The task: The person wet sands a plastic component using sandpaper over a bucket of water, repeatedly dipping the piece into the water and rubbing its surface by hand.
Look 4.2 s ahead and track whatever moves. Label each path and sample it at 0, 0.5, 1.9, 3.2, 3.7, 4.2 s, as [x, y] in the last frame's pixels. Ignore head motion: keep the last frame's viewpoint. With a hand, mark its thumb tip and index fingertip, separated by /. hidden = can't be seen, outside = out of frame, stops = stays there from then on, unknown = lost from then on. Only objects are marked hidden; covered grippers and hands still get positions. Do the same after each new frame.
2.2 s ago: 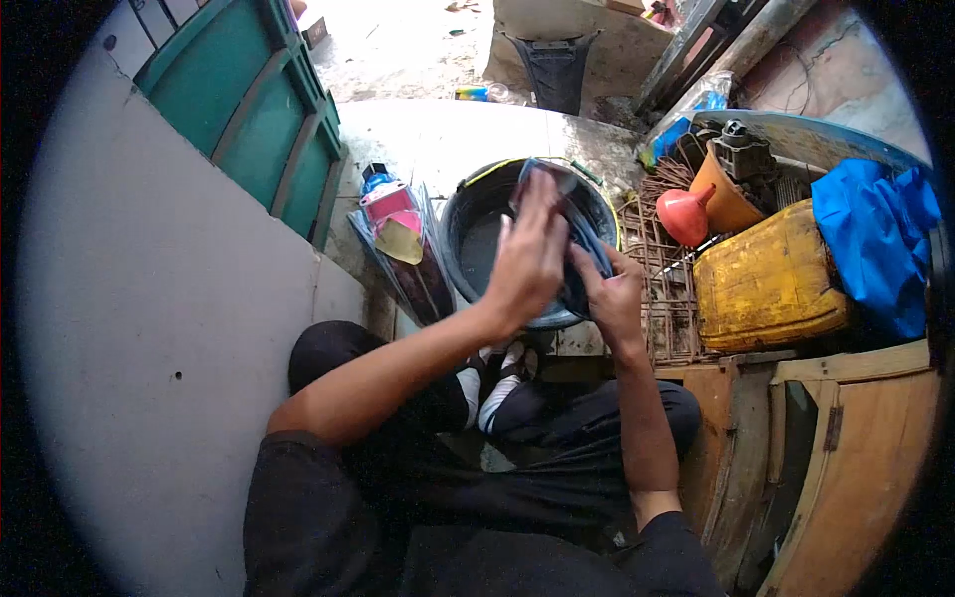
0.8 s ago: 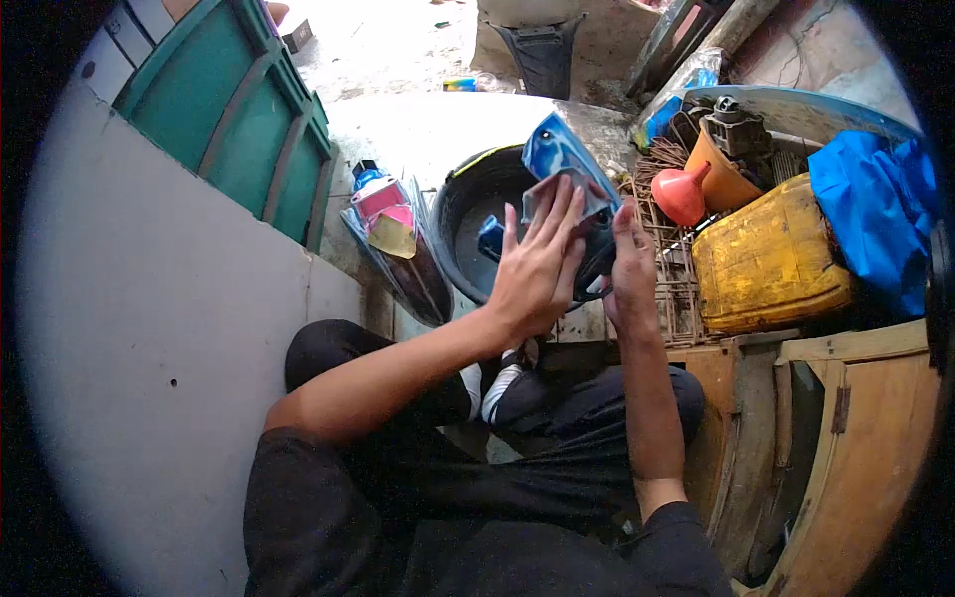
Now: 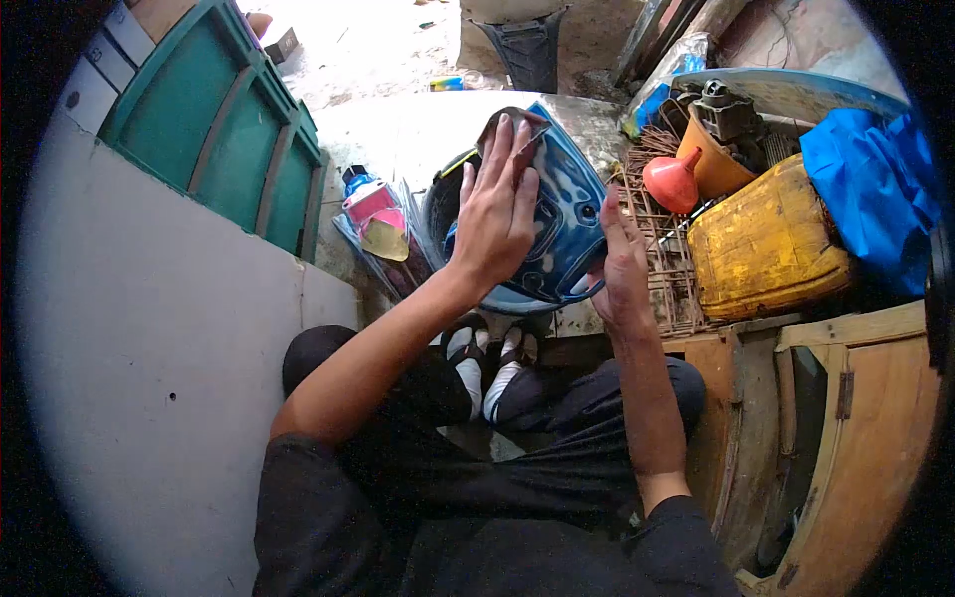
blue plastic cover panel: [555, 221] [571, 233] [578, 210] [614, 204] [591, 215] [603, 211]
folded piece of sandpaper: [512, 134] [553, 191] [591, 238] [582, 208] [534, 157] [561, 168]
left hand: [536, 185]/[529, 134] [558, 227]/[566, 179] [585, 286]/[622, 251] [577, 253]/[594, 200] [564, 217]/[557, 162] [568, 225]/[582, 182]
right hand: [617, 192]/[582, 198] [628, 185]/[579, 202] [657, 188]/[593, 195] [660, 191]/[620, 170] [655, 193]/[612, 165] [655, 193]/[626, 171]

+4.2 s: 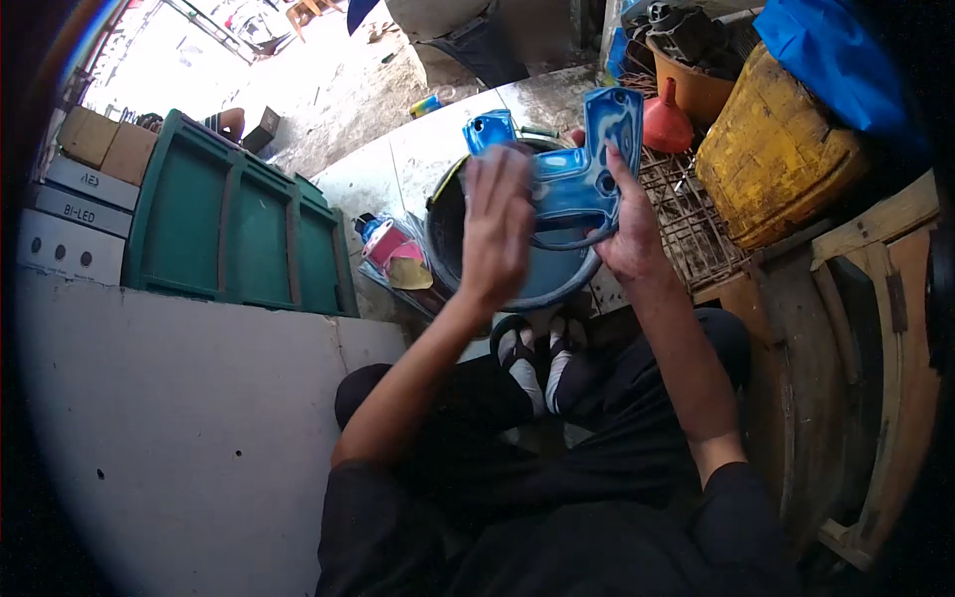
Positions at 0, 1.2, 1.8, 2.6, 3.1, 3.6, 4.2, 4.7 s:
blue plastic cover panel: [564, 187] [563, 207] [564, 203] [566, 205] [564, 215] [567, 205] [567, 201] [576, 203]
folded piece of sandpaper: [501, 164] [481, 157] [485, 156] [539, 233] [515, 198] [496, 160] [518, 169] [547, 220]
left hand: [527, 216]/[529, 168] [491, 198]/[515, 168] [493, 209]/[515, 171] [529, 277]/[550, 223] [507, 235]/[520, 195] [498, 207]/[520, 177] [523, 224]/[533, 181] [542, 251]/[553, 205]
right hand: [607, 149]/[574, 138] [611, 158]/[579, 155] [616, 154]/[581, 153] [609, 163]/[576, 159] [606, 166]/[576, 164] [613, 159]/[578, 157] stops

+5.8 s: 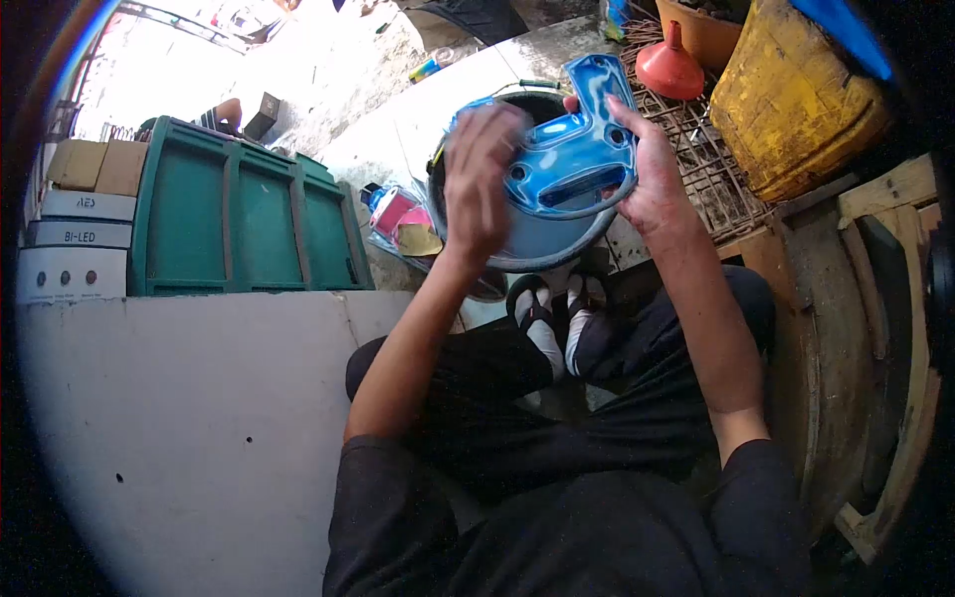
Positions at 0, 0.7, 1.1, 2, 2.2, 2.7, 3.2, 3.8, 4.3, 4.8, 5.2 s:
folded piece of sandpaper: [501, 121] [460, 114] [486, 132] [470, 118] [534, 152] [471, 124] [552, 182] [481, 125] [509, 147] [488, 137] [518, 166]
left hand: [509, 180]/[521, 137] [482, 154]/[492, 114] [501, 176]/[505, 131] [507, 164]/[505, 123] [533, 198]/[541, 148] [510, 174]/[509, 127] [552, 220]/[565, 169] [496, 173]/[477, 121] [499, 177]/[509, 148] [485, 179]/[501, 159] [500, 181]/[515, 160]
right hand: [610, 98]/[572, 99] [608, 95]/[567, 97] [609, 98]/[573, 101] [616, 92]/[581, 95] [614, 93]/[577, 93] [611, 95]/[575, 97] [614, 95]/[577, 95] [619, 91]/[581, 90] [625, 88]/[587, 87] [628, 86]/[590, 85] [630, 89]/[595, 88]

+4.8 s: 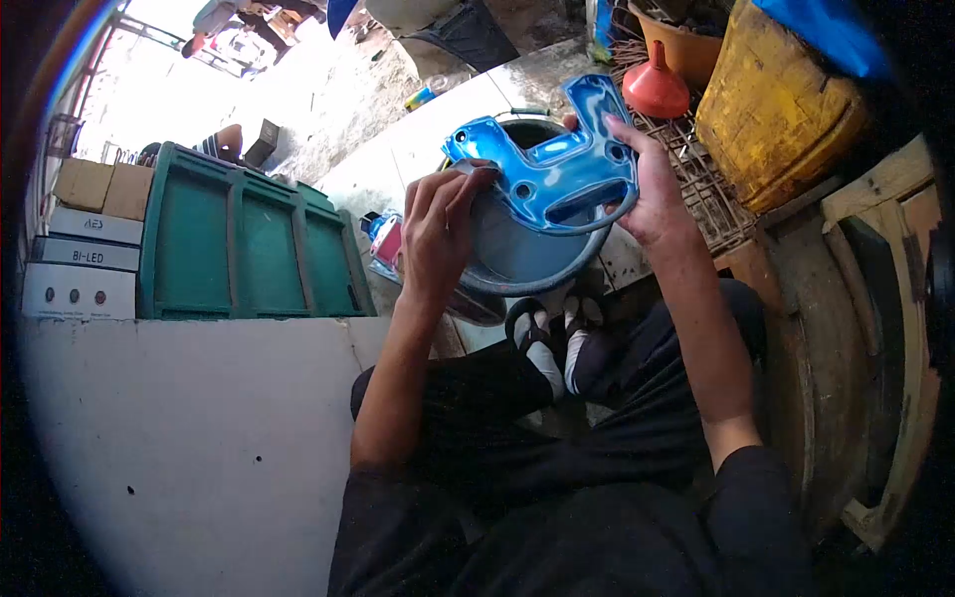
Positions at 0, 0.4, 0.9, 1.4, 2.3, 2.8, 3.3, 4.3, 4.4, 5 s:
blue plastic cover panel: [566, 170] [569, 171] [565, 173] [563, 173] [574, 171] [567, 176] [567, 182] [553, 190] [548, 189] [518, 210]
folded piece of sandpaper: [480, 170] [509, 197] [487, 181] [467, 165] [488, 178] [446, 162] [468, 174] [470, 167] [457, 162] [445, 169]
left hand: [479, 210]/[494, 191] [493, 211]/[506, 191] [475, 199]/[485, 183] [469, 195]/[481, 180] [481, 207]/[496, 188] [451, 184]/[458, 163] [466, 198]/[477, 176] [485, 205]/[481, 162] [479, 194]/[470, 155] [464, 176]/[441, 148]
right hand: [609, 114]/[575, 115] [612, 116]/[580, 117] [606, 116]/[570, 117] [605, 121]/[572, 122] [607, 118]/[576, 119] [600, 122]/[565, 124] [597, 123]/[567, 125] [581, 123]/[550, 124] [579, 125]/[548, 124] [547, 138]/[516, 144]

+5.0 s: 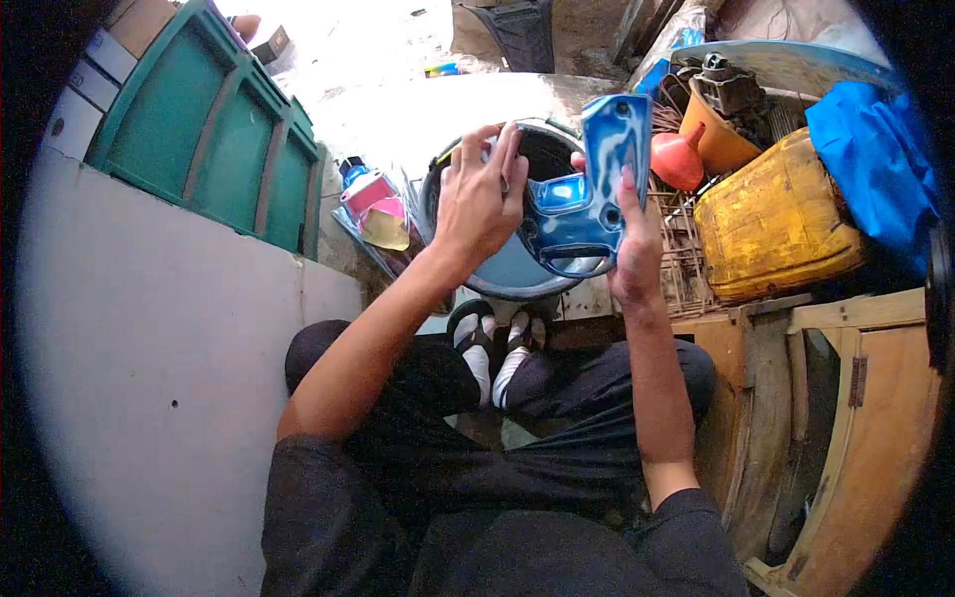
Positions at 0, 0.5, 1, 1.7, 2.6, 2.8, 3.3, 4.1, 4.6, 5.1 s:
blue plastic cover panel: [567, 218] [574, 217] [575, 220] [571, 220] [580, 215] [588, 209] [586, 212] [589, 203] [600, 202] [596, 213]
folded piece of sandpaper: [503, 146] [514, 148] [517, 150] [532, 181] [536, 178] [550, 216] [543, 182] [567, 231] [521, 153] [566, 188]
left hand: [520, 161]/[508, 125] [532, 186]/[531, 146] [539, 196]/[536, 153] [548, 214]/[536, 172] [553, 218]/[545, 166] [559, 240]/[560, 189] [561, 224]/[554, 170] [578, 261]/[577, 204] [545, 191]/[541, 147] [554, 221]/[580, 184]
right hand: [631, 169]/[589, 158] [636, 172]/[594, 156] [633, 175]/[595, 157] [614, 185]/[581, 167] [639, 180]/[603, 158] [647, 178]/[610, 156] [648, 176]/[608, 155] [658, 176]/[616, 153] [678, 181]/[640, 156] [659, 184]/[621, 160]

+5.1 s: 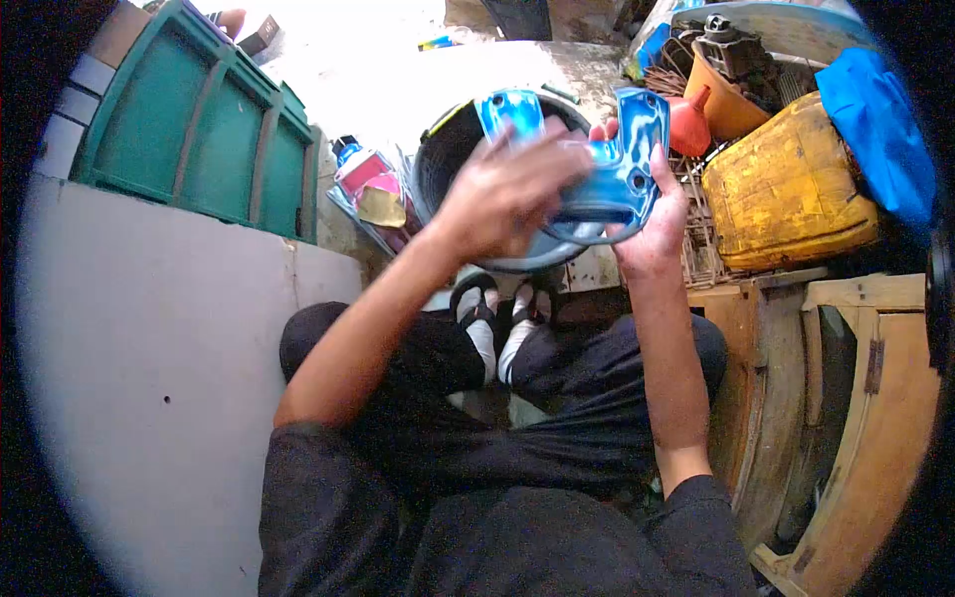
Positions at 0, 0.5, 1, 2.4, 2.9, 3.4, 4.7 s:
folded piece of sandpaper: [558, 151] [500, 108] [569, 189] [554, 166] [540, 141] [502, 131] [554, 154]
left hand: [547, 187]/[573, 146] [514, 143]/[525, 112] [552, 218]/[585, 188] [535, 176]/[559, 154] [531, 167]/[548, 134] [510, 158]/[526, 138] [551, 190]/[560, 157]
right hand: [661, 145]/[618, 120] [664, 146]/[625, 125] [657, 149]/[617, 129] [651, 156]/[612, 140] [656, 153]/[619, 134] [642, 153]/[606, 140] [640, 150]/[609, 137]

